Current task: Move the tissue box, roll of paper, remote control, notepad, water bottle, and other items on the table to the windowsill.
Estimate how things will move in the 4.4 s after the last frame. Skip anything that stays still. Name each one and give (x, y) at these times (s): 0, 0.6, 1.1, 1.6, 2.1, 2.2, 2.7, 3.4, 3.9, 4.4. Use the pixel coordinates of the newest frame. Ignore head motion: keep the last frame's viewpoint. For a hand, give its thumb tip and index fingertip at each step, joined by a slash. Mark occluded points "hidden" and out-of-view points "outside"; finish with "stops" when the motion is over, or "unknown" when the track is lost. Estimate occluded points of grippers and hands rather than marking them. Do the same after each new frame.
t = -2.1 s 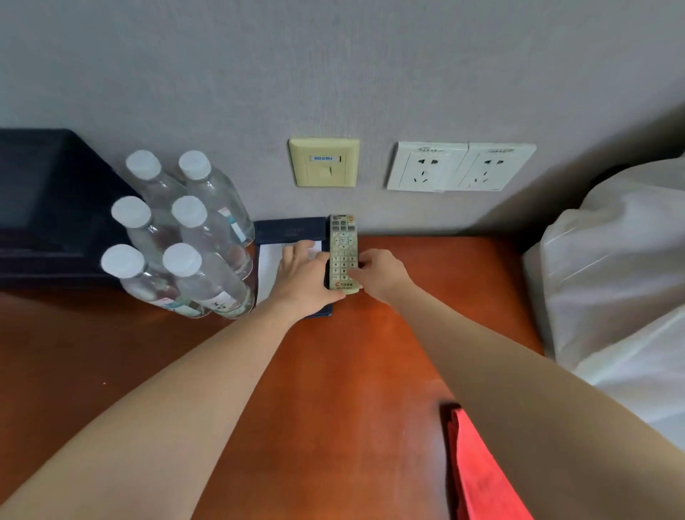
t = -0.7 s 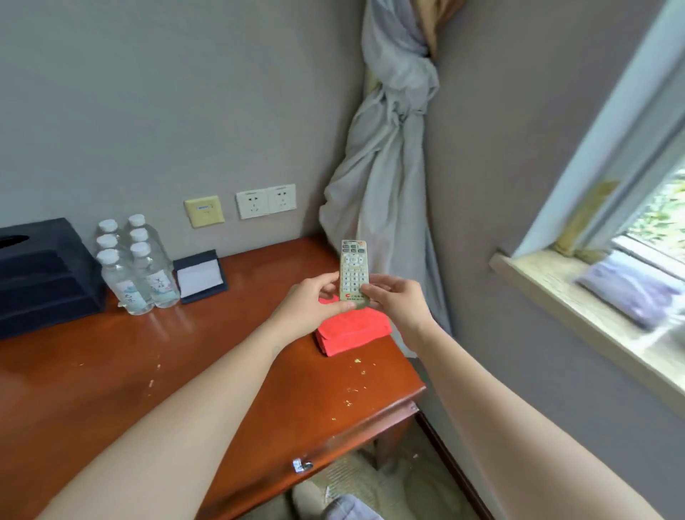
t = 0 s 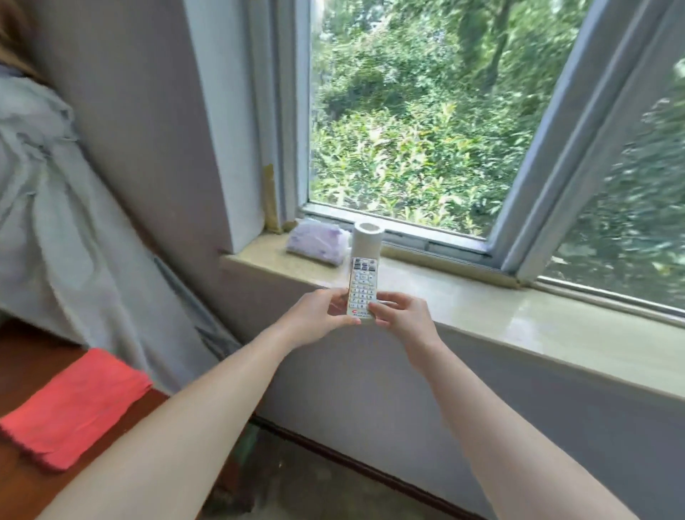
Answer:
gray remote control: (363, 287) (392, 274) stops
left hand: (358, 323)/(361, 300) (387, 295)/(391, 281) (382, 291)/(387, 280) (365, 296)/(355, 275) (216, 340)/(210, 314) (163, 361)/(157, 333) outside outside outside outside
right hand: (369, 310)/(369, 300) (398, 294)/(395, 286) (403, 284)/(399, 275) (387, 287)/(383, 280) (264, 317)/(257, 310) (219, 331)/(212, 324) outside outside outside outside

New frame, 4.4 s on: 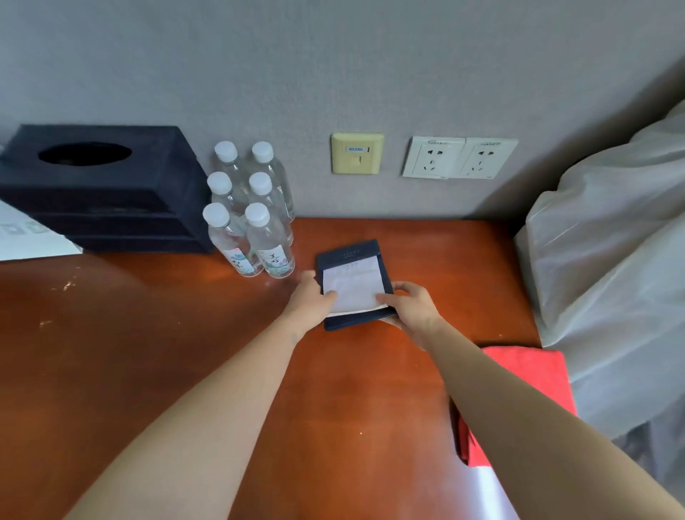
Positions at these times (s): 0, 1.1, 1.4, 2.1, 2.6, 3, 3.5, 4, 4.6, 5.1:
notepad in dark blue holder: (354, 284) outside hidden hidden hidden hidden hidden hidden hidden hidden
left hand: (333, 292)/(314, 272) outside unknown
right hand: (375, 300)/(380, 292) outside unknown

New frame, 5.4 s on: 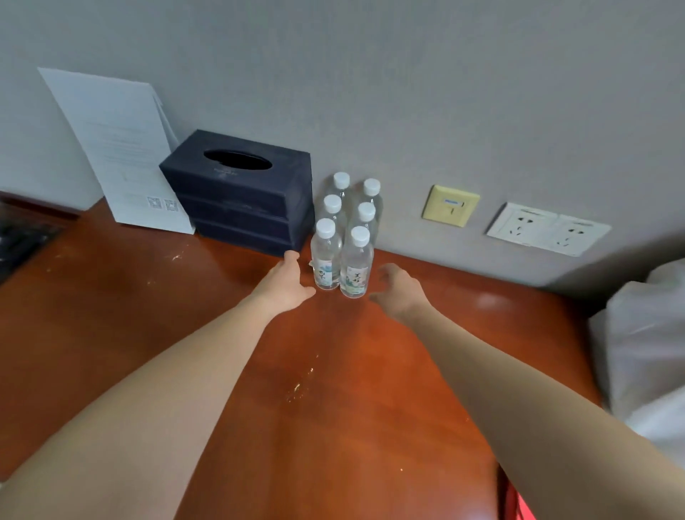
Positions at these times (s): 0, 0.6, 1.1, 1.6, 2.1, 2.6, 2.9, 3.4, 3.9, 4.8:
clear water bottle with white cap: (325, 256) (326, 255) (325, 260) (361, 285) outside hidden hidden hidden hidden hidden
clear water bottle with white cap: (356, 264) (357, 265) (359, 266) (409, 285) outside hidden hidden hidden hidden hidden
left hand: (316, 288)/(299, 251) (330, 277)/(323, 246) (333, 279)/(323, 251) (372, 302)/(361, 273) outside/(604, 504) unknown
right hand: (368, 292)/(381, 273) (355, 282)/(367, 260) (355, 284)/(366, 265) (401, 304)/(423, 291) outside unknown

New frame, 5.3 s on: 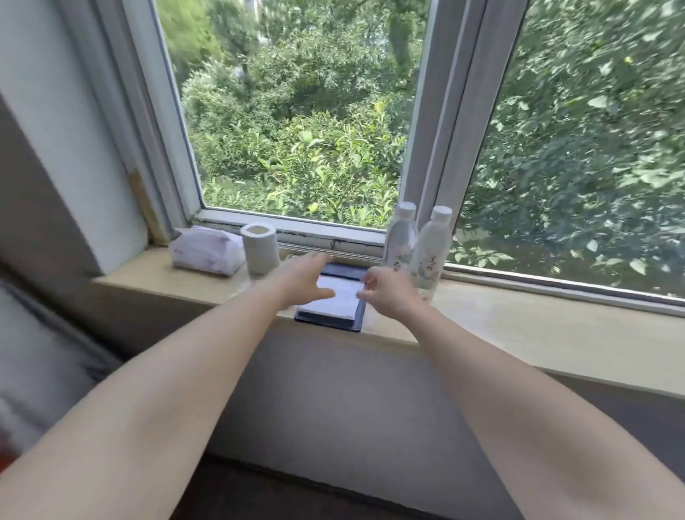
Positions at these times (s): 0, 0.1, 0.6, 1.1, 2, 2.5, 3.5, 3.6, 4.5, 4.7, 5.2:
clear water bottle with white cap: hidden hidden hidden hidden hidden hidden hidden hidden outside outside (26, 349)
clear water bottle with white cap: outside outside outside outside outside outside outside outside outside outside (90, 342)
left hand: (336, 290)/(330, 254) (309, 294)/(304, 256) (68, 354)/(51, 309) outside unknown
right hand: (357, 291)/(363, 281) (326, 294)/(331, 278) (100, 351)/(110, 327) outside outside outside outside outside outside outside (102, 352)/(150, 314)

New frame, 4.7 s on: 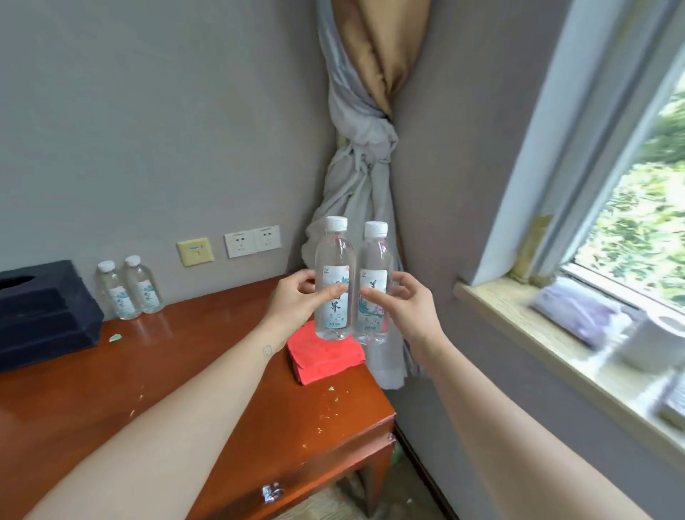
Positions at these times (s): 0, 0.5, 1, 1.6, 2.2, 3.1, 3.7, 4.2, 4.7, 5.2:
clear water bottle with white cap: (334, 281) (562, 368) outside outside outside outside hidden hidden hidden hidden
clear water bottle with white cap: (374, 284) (640, 403) outside outside outside outside hidden hidden hidden hidden
left hand: (344, 288)/(336, 280) (575, 381)/(539, 364) outside outside outside (558, 466)/(547, 400) (226, 421)/(217, 377) (97, 386)/(84, 362) (90, 334)/(87, 324) (87, 355)/(88, 348)
right hand: (361, 289)/(375, 277) (592, 397)/(621, 381) outside outside outside (597, 483)/(592, 464) (275, 416)/(277, 395) (172, 362)/(170, 358) (154, 319)/(142, 323) (115, 340)/(110, 332)

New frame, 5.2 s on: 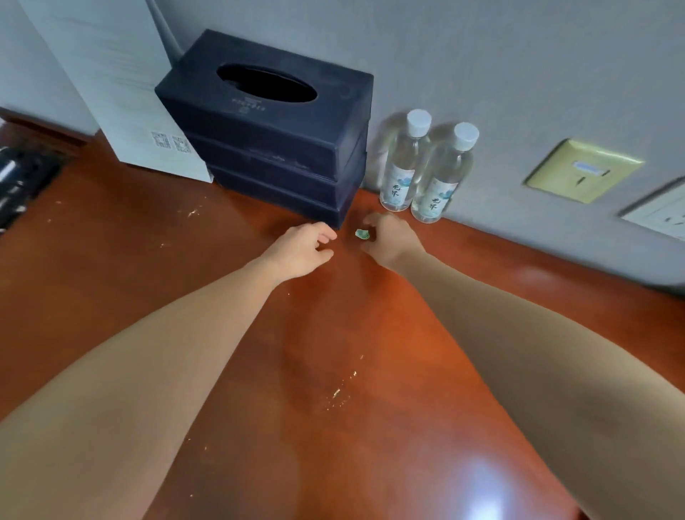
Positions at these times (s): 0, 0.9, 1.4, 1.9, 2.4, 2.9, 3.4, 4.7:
clear water bottle with white cap: (405, 163) (405, 163) (405, 163) (405, 163) (405, 163) (405, 163) (405, 163) (429, 191)
clear water bottle with white cap: (443, 175) (443, 175) (443, 175) (443, 175) (443, 175) (443, 175) (443, 175) (478, 194)
small green scrap: (363, 234) hidden hidden (242, 490) hidden hidden hidden hidden
left hand: (330, 251)/(335, 234) (182, 405)/(193, 378) outside outside outside outside (325, 382)/(319, 333) (438, 214)/(425, 188)
right hand: (367, 245)/(366, 219) (270, 391)/(256, 394) outside (239, 500)/(239, 481) outside outside (423, 355)/(428, 324) (469, 213)/(480, 211)

